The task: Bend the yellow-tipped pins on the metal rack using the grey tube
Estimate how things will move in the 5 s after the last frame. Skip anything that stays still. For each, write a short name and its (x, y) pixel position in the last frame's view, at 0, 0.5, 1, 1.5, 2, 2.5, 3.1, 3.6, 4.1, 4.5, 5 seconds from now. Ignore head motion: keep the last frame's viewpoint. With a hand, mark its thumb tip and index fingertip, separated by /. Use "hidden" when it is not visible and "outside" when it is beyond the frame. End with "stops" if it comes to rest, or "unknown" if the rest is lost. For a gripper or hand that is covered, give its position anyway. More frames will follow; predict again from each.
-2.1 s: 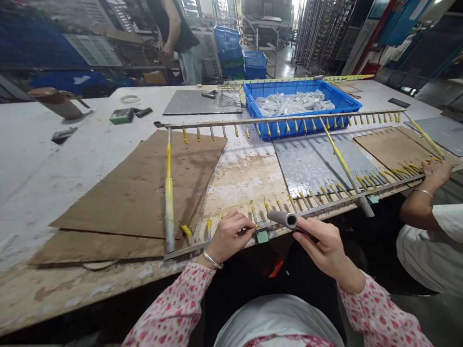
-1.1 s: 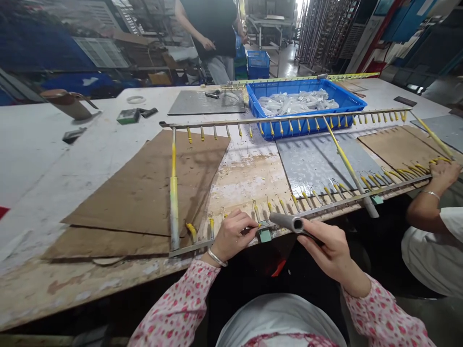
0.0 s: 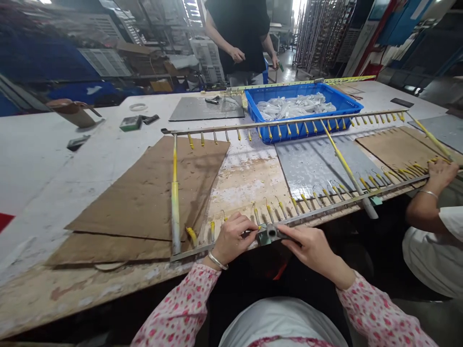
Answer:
grey T-shaped tube tool: (271, 232) (288, 219) (285, 224) (271, 231) (290, 230) (270, 237) (290, 220) (291, 222) (314, 213) (303, 221) (284, 223)
left hand: (257, 228)/(258, 232) (257, 228)/(258, 228) (258, 226)/(259, 228) (258, 225)/(258, 230) (259, 225)/(257, 229) (259, 224)/(257, 229) (248, 213)/(245, 203) (264, 216)/(265, 212) (271, 221)/(272, 223) stops
right hand: (292, 240)/(284, 227) (297, 235)/(291, 221) (295, 241)/(288, 227) (289, 243)/(279, 231) (295, 242)/(286, 230) (289, 243)/(280, 233) (300, 237)/(296, 224) (300, 238)/(297, 226) (318, 233)/(316, 219) (308, 236)/(300, 223) (301, 235)/(292, 222)

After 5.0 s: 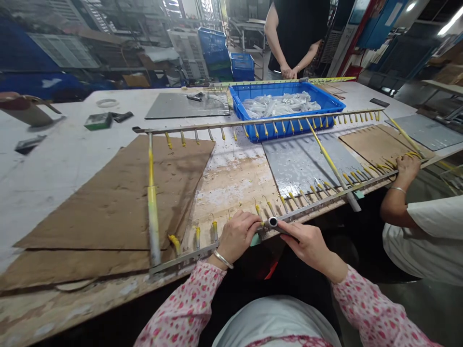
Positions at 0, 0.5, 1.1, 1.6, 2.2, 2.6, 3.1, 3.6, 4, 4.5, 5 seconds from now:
grey T-shaped tube tool: (271, 223) (278, 221) (272, 228) (293, 222) (279, 225) (293, 219) (278, 225) (288, 224) (294, 227) (278, 229) (291, 226)
right hand: (288, 234)/(279, 222) (291, 234)/(282, 223) (291, 236)/(282, 224) (297, 238)/(290, 225) (295, 239)/(287, 226) (301, 237)/(294, 224) stops

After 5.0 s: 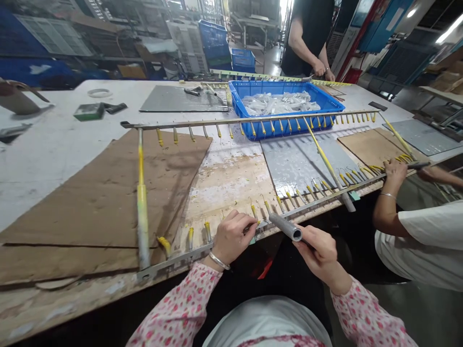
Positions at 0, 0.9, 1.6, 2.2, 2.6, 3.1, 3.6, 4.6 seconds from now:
grey T-shaped tube tool: (287, 227) (285, 223) (287, 229) (285, 216) (286, 217) (286, 218) (291, 211) (292, 215)
left hand: (255, 223)/(257, 226) (255, 224)/(257, 226) (255, 224)/(257, 227) (251, 216)/(249, 215) (246, 216)/(245, 211) (241, 212)/(243, 208) (264, 214)/(266, 215) (269, 216)/(267, 221)
right hand: (293, 239)/(287, 226) (291, 234)/(284, 222) (292, 237)/(287, 226) (293, 230)/(290, 219) (292, 232)/(290, 221) (291, 232)/(290, 221) (296, 227)/(296, 215) (302, 231)/(296, 217)

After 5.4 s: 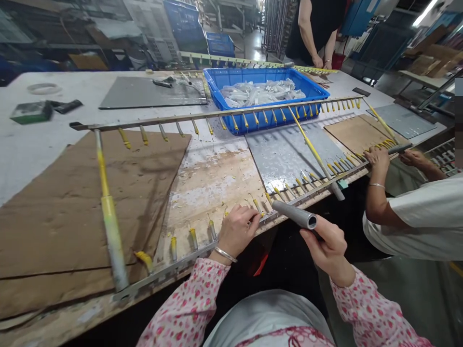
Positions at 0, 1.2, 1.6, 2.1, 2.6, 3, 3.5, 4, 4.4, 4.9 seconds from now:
grey T-shaped tube tool: (295, 215) (281, 213) (285, 212) (285, 209) (282, 208) (289, 211) (276, 216) (284, 217) (295, 212) (280, 212)

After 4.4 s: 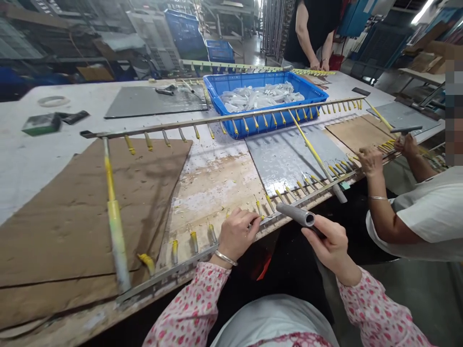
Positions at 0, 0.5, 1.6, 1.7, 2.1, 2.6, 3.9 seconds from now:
grey T-shaped tube tool: (296, 215) (281, 215) (271, 212) (272, 196) (280, 198) (276, 200) (298, 217)
left hand: (260, 218)/(260, 221) (259, 218)/(259, 220) (248, 218)/(251, 213) (246, 216)/(247, 210) (241, 211)/(240, 213) (245, 216)/(240, 208) (271, 215)/(271, 217)
right hand: (298, 230)/(293, 216) (292, 229)/(286, 215) (279, 223)/(275, 210) (286, 210)/(279, 199) (285, 211)/(284, 200) (280, 215)/(279, 202) (304, 231)/(297, 215)

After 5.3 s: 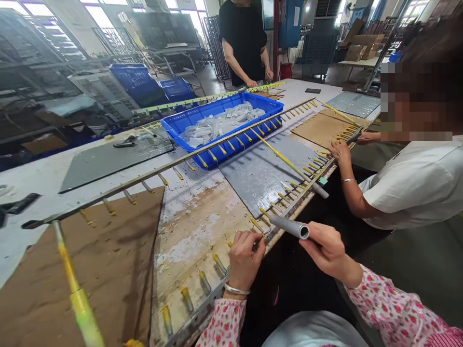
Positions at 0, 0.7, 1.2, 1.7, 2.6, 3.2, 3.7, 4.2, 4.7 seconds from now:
grey T-shaped tube tool: (289, 227) (291, 225) (274, 236) (285, 224) (278, 231) (274, 231) (282, 226) (288, 219) (287, 215)
left hand: (260, 238)/(263, 240) (261, 239)/(264, 240) (262, 238)/(265, 240) (263, 239)/(265, 241) (263, 237)/(265, 239) (263, 238)/(265, 240) (263, 237)/(266, 239) (254, 233)/(254, 228) (256, 230)/(255, 229)
right hand: (295, 241)/(285, 228) (296, 239)/(286, 226) (292, 242)/(283, 231) (294, 237)/(285, 225) (294, 239)/(285, 227) (289, 241)/(280, 229) (292, 239)/(283, 226) (300, 232)/(294, 221) (298, 229)/(293, 218)

